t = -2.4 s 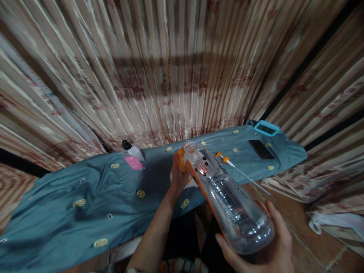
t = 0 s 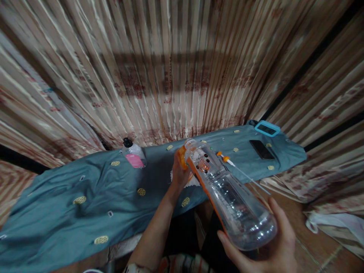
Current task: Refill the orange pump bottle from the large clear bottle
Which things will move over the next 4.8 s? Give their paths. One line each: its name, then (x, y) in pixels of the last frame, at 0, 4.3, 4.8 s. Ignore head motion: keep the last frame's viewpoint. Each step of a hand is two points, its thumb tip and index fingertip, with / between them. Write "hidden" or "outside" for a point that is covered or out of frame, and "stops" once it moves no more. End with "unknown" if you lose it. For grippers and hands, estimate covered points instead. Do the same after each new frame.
right hand: (218, 226)/(275, 201) (219, 228)/(267, 202) (218, 228)/(265, 202)

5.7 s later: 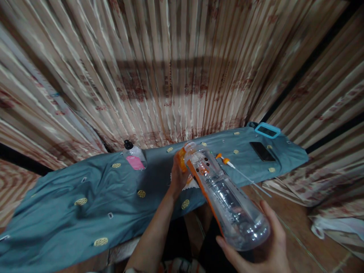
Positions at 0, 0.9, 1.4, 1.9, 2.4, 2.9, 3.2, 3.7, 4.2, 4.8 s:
right hand: (220, 228)/(263, 203) (225, 226)/(266, 197) (223, 226)/(267, 196) (221, 227)/(265, 199) (221, 227)/(265, 200) (221, 228)/(270, 201) (221, 227)/(261, 203) stops

